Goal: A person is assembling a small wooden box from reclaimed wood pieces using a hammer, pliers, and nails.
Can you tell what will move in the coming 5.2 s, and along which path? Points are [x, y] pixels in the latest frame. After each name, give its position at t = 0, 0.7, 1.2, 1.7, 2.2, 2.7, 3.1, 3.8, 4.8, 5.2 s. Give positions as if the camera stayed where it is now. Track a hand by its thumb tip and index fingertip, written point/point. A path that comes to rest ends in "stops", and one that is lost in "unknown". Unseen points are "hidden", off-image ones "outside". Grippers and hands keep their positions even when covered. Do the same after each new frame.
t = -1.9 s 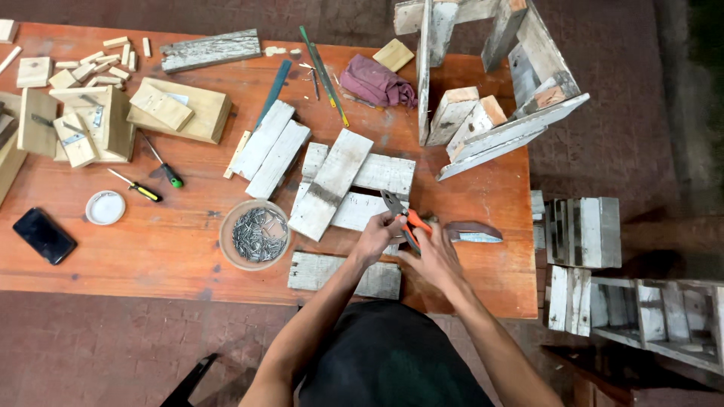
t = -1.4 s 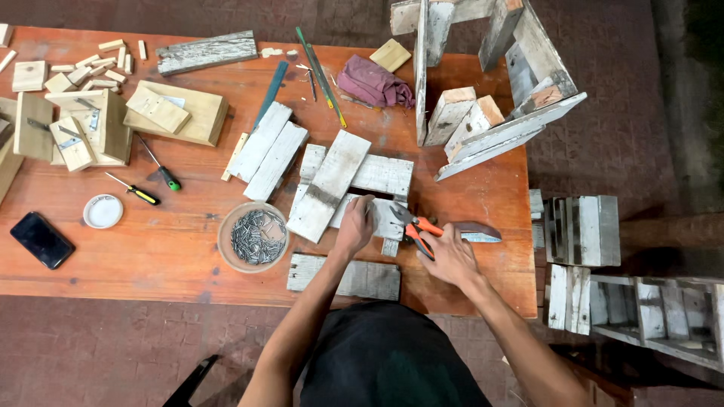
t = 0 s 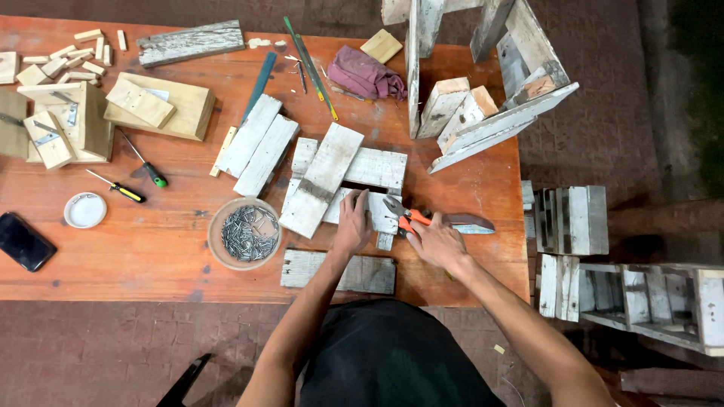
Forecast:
orange-handled pliers: [409, 218] [409, 219] [409, 216] [405, 208] [407, 213] [379, 223] [333, 234] [389, 229] [425, 206] [437, 186]
white plank with a dark band: [321, 180] [321, 180] [321, 180] [321, 180] [321, 180] [321, 180] [321, 180] [322, 179] [359, 176] [359, 173]
left hand: [368, 214]/[367, 191] [369, 215]/[368, 193] [369, 214]/[367, 192] [369, 214]/[368, 191] [372, 198]/[380, 198] [341, 204]/[346, 210] [265, 223]/[270, 225] [322, 240]/[286, 197] [371, 236]/[339, 201] [325, 228]/[303, 200]
right hand: [408, 236]/[412, 229] [410, 238]/[415, 233] [412, 234]/[418, 231] [404, 229]/[409, 221] [411, 217]/[410, 225] [399, 230]/[382, 235] [345, 245]/[334, 245] [387, 245]/[384, 237] [414, 231]/[421, 223] [443, 206]/[446, 196]

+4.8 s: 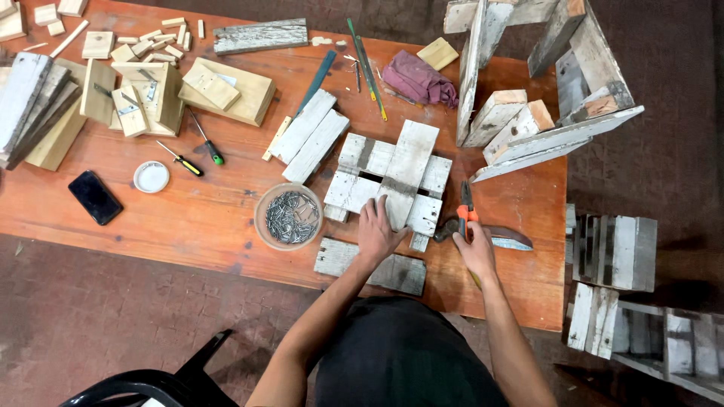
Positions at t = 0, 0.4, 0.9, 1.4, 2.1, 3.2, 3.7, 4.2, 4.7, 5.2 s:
orange-handled pliers: [466, 213] [480, 195] stops
weathered gray plank: [370, 267] [370, 267] [370, 267] [370, 267] [370, 267] [370, 267] [370, 267] [370, 267] [369, 266] [349, 243]
left hand: [410, 234]/[383, 196] [365, 221]/[348, 191] [355, 220]/[342, 175] [358, 216]/[339, 173] [349, 153]/[339, 175] [348, 150]/[340, 168] [347, 152]/[340, 171] stops
right hand: [453, 236]/[460, 229] [484, 216]/[488, 206] [445, 226]/[451, 218] [417, 238]/[443, 230] [421, 225]/[447, 206] [417, 225]/[447, 214] [458, 258]/[480, 250] [460, 250]/[479, 246] [383, 289]/[393, 248] [346, 237]/[375, 222]

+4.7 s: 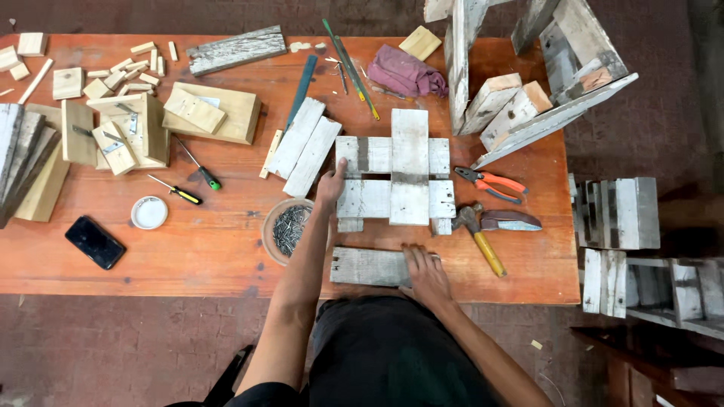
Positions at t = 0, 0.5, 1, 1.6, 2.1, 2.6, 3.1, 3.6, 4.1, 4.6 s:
yellow-handled hammer: [480, 237] [480, 237] [480, 237] [480, 237] [480, 237] [480, 237] [475, 230] [484, 217] [378, 194] [358, 193]
white plank with a dark band: [409, 167] [409, 167] [406, 169] [401, 288] [371, 243] [359, 234] [358, 240] stops
weathered gray plank: [382, 268] [360, 248] [340, 246] stops
left hand: [345, 158]/[337, 175] [345, 162]/[336, 178] [343, 164]/[340, 186] [336, 161]/[331, 172] [341, 169]/[338, 179] [341, 170]/[342, 180] [356, 220]/[341, 178] [353, 219]/[339, 178] [347, 224]/[337, 177] [344, 226]/[333, 180]
right hand: [401, 289]/[405, 247] [357, 243]/[382, 224] [413, 217]/[415, 222] [449, 319]/[450, 302] [403, 265]/[403, 255] [389, 260]/[391, 259] [471, 239]/[485, 232] [480, 227]/[486, 226] [378, 197]/[380, 205] [358, 201]/[368, 199]

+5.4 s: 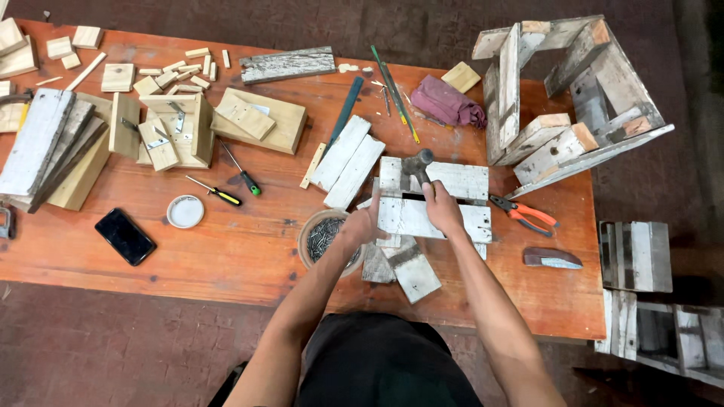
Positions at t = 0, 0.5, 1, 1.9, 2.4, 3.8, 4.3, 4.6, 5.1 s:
yellow-handled hammer: [423, 179] [412, 162] [411, 158] [450, 207] [453, 258] [445, 247] [402, 188] [399, 183] [391, 185]
left hand: [389, 241]/[379, 191] [390, 243]/[383, 189] [389, 242]/[383, 189] [389, 162]/[385, 156] [378, 181]/[368, 184] [376, 195]/[370, 175] [383, 210]/[373, 176] stops
right hand: [430, 184]/[428, 192] [416, 168]/[419, 172] [414, 163]/[418, 165] [441, 209]/[440, 207] [441, 253]/[444, 247] [438, 247]/[437, 250] [399, 191]/[409, 189] [395, 187]/[405, 182] [390, 191]/[400, 182]

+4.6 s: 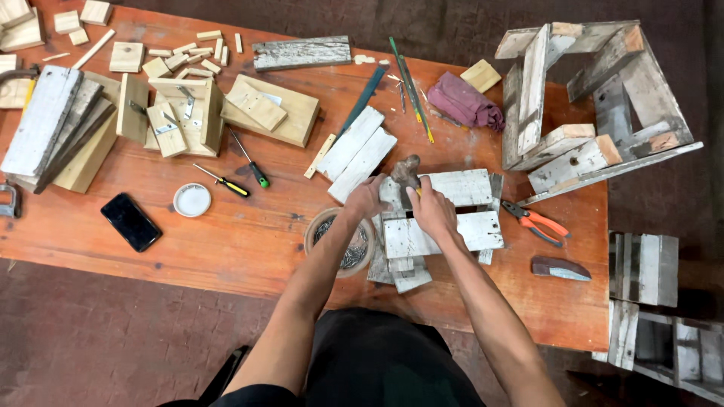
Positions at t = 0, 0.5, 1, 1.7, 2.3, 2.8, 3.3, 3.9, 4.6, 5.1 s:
yellow-handled hammer: [414, 185] [405, 187] [407, 193] [413, 205] [438, 220] [513, 253] [450, 240] [433, 235] [521, 235] [433, 251]
left hand: [390, 210]/[385, 175] [390, 207]/[384, 175] [388, 209]/[383, 179] [387, 209]/[376, 175] [386, 211]/[376, 179] [398, 231]/[378, 188] [402, 254]/[389, 218] [398, 252]/[386, 219] [403, 242]/[385, 218] [405, 265]/[387, 217]
right hand: [409, 190]/[419, 184] [404, 194]/[413, 184] [409, 201]/[415, 188] [406, 213]/[416, 204] [430, 228]/[438, 221] [504, 245]/[508, 256] [443, 254]/[448, 250] [425, 251]/[434, 241] [506, 237]/[513, 234] [434, 258]/[438, 258]

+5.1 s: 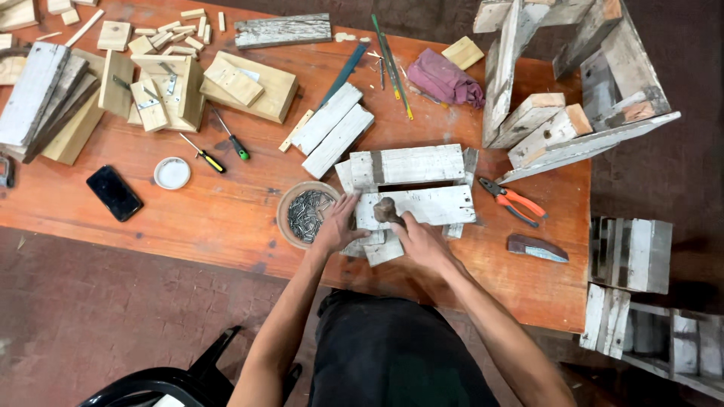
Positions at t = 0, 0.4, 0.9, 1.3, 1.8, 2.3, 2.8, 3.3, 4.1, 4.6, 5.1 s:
yellow-handled hammer: [395, 219] [381, 227] [464, 216] [498, 194] [483, 166] [480, 165] [485, 165] [495, 202] [480, 234] [489, 230] [478, 235]
left hand: [373, 237]/[358, 191] [370, 239]/[359, 195] [372, 235]/[359, 193] [395, 183]/[384, 151] [432, 187]/[430, 146] [432, 186]/[434, 146] [428, 183]/[427, 148] [462, 155]/[451, 139] [452, 156]/[443, 152] [459, 161]/[453, 153] [460, 156]/[454, 151]
right hand: [393, 225]/[401, 228] [381, 235]/[388, 227] [456, 219]/[463, 216] [484, 196]/[490, 189] [471, 170]/[474, 158] [466, 169]/[469, 162] [467, 167]/[472, 161] [476, 208]/[483, 202] [465, 232]/[473, 230] [472, 227]/[481, 211] [465, 235]/[472, 223]

